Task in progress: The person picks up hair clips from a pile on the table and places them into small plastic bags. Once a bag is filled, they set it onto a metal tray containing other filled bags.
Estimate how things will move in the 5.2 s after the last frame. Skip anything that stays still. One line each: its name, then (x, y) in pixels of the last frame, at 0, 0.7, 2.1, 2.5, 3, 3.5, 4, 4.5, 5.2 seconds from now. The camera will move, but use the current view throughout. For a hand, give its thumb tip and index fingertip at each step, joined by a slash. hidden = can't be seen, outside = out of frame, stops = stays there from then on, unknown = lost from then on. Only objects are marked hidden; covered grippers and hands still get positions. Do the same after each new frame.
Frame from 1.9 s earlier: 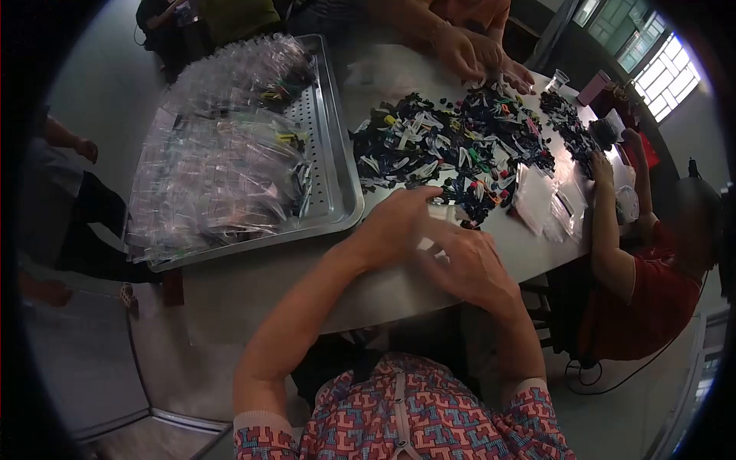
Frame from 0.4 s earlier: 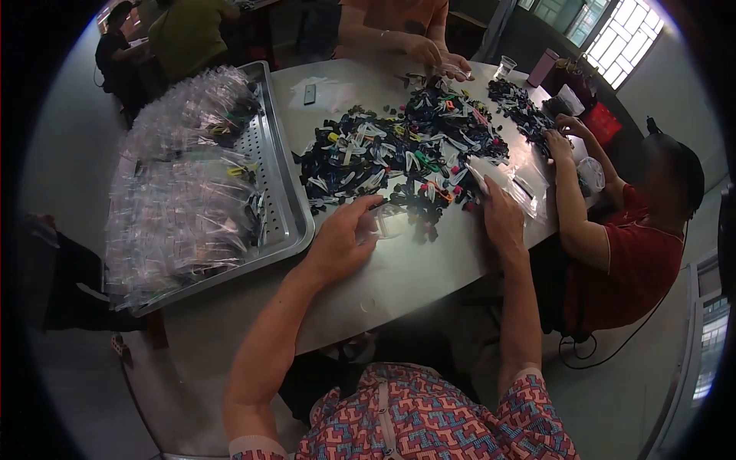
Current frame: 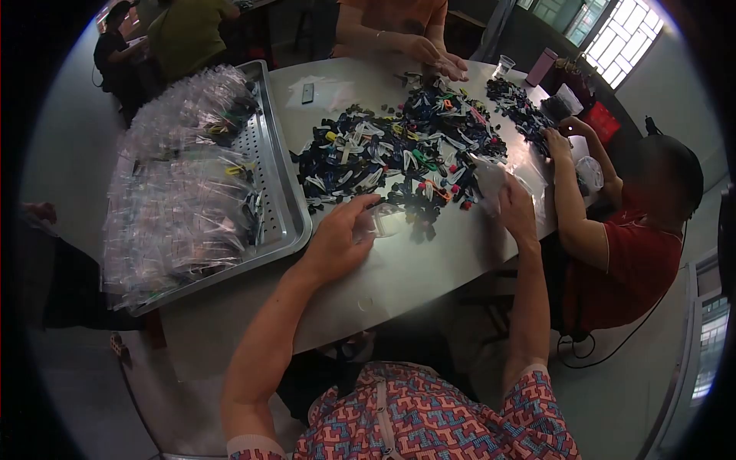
small clear plastic bag: (377, 222) (379, 222) (505, 155) (510, 155) (514, 162) (503, 150) (494, 140) (508, 149) (523, 156)
stack of empty clear bags: (501, 182) (510, 174) (539, 187) (541, 187) (543, 189) (529, 184) (512, 193) stops
small gray metal bar: hidden hidden hidden hidden hidden hidden (526, 190) (552, 194) (537, 182)
left hand: (368, 238)/(376, 197) (376, 238)/(384, 199) (523, 182)/(519, 173) (530, 182)/(524, 176) (525, 185)/(521, 180) (515, 171)/(510, 166) (506, 158)/(502, 152) (519, 163)/(516, 158) (528, 179)/(524, 170)
right hand: (503, 185)/(500, 172) (528, 178)/(526, 169) (529, 197)/(533, 183) (525, 206)/(529, 187) (525, 209)/(529, 188) (536, 217)/(545, 185) (527, 193)/(530, 188) (550, 203)/(557, 196) (538, 186)/(543, 181)

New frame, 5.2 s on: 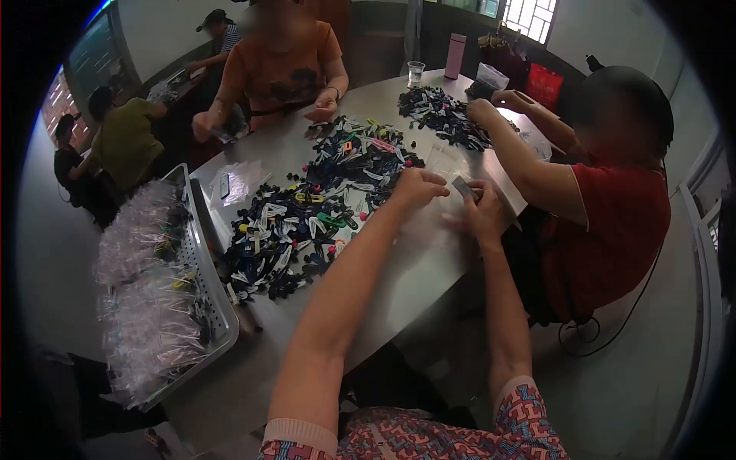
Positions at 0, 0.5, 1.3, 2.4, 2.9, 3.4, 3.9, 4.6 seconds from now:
small clear plastic bag: (435, 170) (401, 170) (276, 322) (274, 320) (269, 315) (277, 301) stops
small gray metal bar: (465, 189) (454, 199) stops
small blue and yellow clips: hidden hidden hidden hidden hidden (321, 281) (327, 279) (286, 308)
left hand: (447, 194)/(443, 184) (416, 185)/(411, 173) (301, 332)/(288, 290) (294, 330)/(280, 287) (288, 322)/(278, 286) stops
right hand: (467, 192)/(472, 184) (465, 201)/(468, 192) (299, 341)/(276, 325) (285, 341)/(272, 332) (287, 343)/(274, 333) (333, 274)/(323, 261) (324, 285)/(324, 271) (290, 319)/(280, 300)

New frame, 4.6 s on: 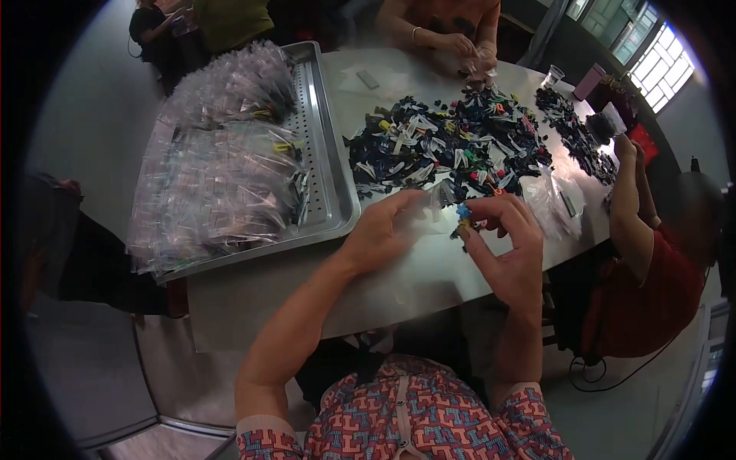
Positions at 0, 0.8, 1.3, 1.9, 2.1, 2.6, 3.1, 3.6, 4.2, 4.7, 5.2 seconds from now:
small clear plastic bag: (425, 209) (426, 211) (426, 210) (426, 212) (428, 214) (427, 211) (369, 151) (378, 159) stops
small black claw clips: hidden (466, 239) (461, 237) (465, 224) (461, 222) (449, 197) hidden hidden hidden hidden hidden
left hand: (424, 234)/(428, 200) (419, 234)/(423, 197) (416, 234)/(423, 197) (418, 234)/(422, 197) (418, 234)/(422, 198) (420, 235)/(427, 196) (386, 188)/(385, 151) (389, 194)/(390, 160) stops
right hand: (466, 231)/(472, 209) (477, 236)/(479, 226) (462, 239)/(464, 232) (462, 229)/(466, 222) (460, 230)/(468, 217) (460, 208)/(463, 193) (448, 217)/(445, 190) (435, 202)/(425, 172) (432, 176)/(426, 146) (400, 164)/(405, 133) (431, 171)/(425, 142)

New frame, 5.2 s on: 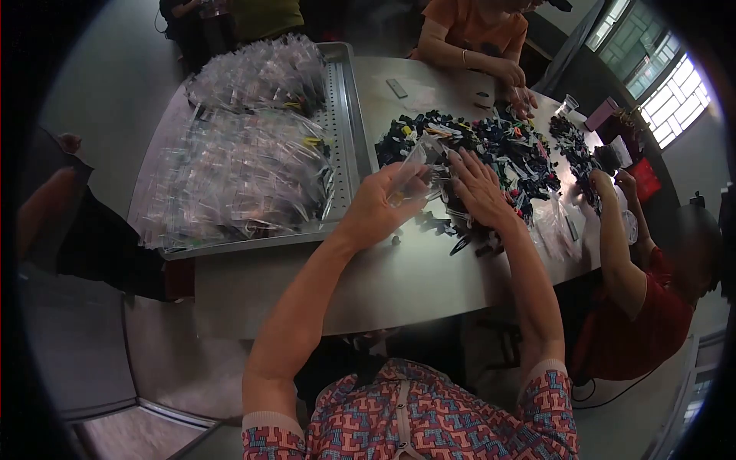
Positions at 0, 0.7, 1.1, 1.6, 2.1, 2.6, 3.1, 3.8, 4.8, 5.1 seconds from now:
small clear plastic bag: (414, 170) (413, 170) (414, 170) (414, 172) (425, 179) (421, 188) (418, 173) (419, 182) (412, 169) (412, 162)
silver snap hair clip: hidden (456, 214) (478, 194) (473, 214) (464, 182) (431, 183) hidden hidden hidden hidden
silver snap hair clip: hidden hidden hidden hidden hidden hidden hidden (436, 175) (468, 163) (427, 158)
left hand: (421, 203)/(423, 171) (421, 204)/(424, 172) (421, 203)/(425, 171) (421, 204)/(425, 172) (423, 210)/(427, 175) (427, 215)/(431, 185) (425, 210)/(428, 177) (424, 206)/(427, 176) (420, 203)/(422, 174) (423, 203)/(422, 171)
right hand: (452, 183)/(450, 156) (466, 220)/(470, 212) (483, 203)/(484, 199) (472, 217)/(480, 216) (477, 193)/(482, 186) (440, 189)/(443, 181) (470, 168)/(470, 154) (441, 200)/(443, 194) (472, 160)/(475, 151) (438, 165)/(437, 151)

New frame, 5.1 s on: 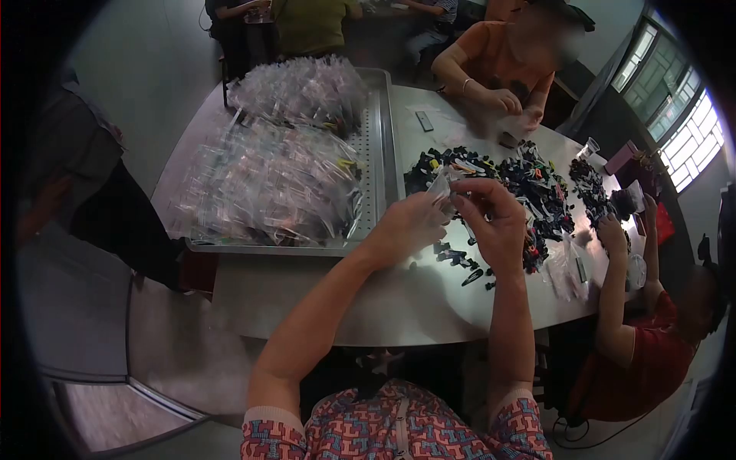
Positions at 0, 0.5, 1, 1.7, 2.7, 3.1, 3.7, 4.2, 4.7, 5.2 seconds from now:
small clear plastic bag: (437, 195) (438, 195) (443, 202) (418, 215) (341, 107) (354, 114) (341, 126) (363, 109) hidden hidden
silver snap hair clip: (451, 193) (434, 199) hidden hidden hidden hidden hidden hidden hidden hidden
pale snap hair clip: hidden hidden hidden (430, 207) (444, 192) (438, 197) (426, 206) (428, 205) (531, 181) hidden
left hand: (443, 234)/(445, 204) (441, 228)/(436, 209) (430, 204)/(426, 199) (403, 196)/(397, 195) (346, 113)/(332, 106) (370, 125)/(368, 107) (354, 159)/(351, 149) (402, 167)/(405, 146) (465, 262)/(485, 248) (459, 256)/(474, 241)
right hand: (460, 200)/(460, 188) (439, 209)/(440, 204) (447, 205)/(445, 202) (453, 196)/(436, 187) (447, 196)/(437, 194) (443, 198)/(434, 196) (438, 201)/(428, 200) (437, 203)/(431, 200) (537, 180)/(529, 174) (577, 254)/(577, 254)

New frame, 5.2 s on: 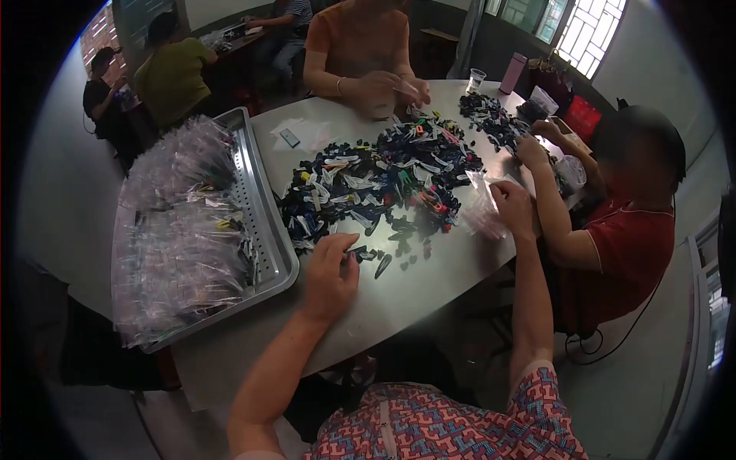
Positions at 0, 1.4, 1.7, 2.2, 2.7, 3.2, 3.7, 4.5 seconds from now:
small clear plastic bag: (483, 198) (357, 240) (352, 241) (343, 233) (337, 257) (341, 267) stops
left hand: (350, 256)/(354, 236) (344, 243)/(346, 238) (345, 245)/(348, 241) (360, 258)/(311, 208) (349, 265)/(348, 227) (352, 282)/(363, 235) (354, 286)/(365, 233) (356, 288)/(362, 243)
right hand: (491, 188)/(493, 187) (403, 215)/(394, 210) (374, 249)/(377, 246) (375, 236)/(379, 236) (375, 276)/(343, 259) (372, 277)/(365, 274) (371, 279)/(364, 269) (360, 294)/(352, 285)

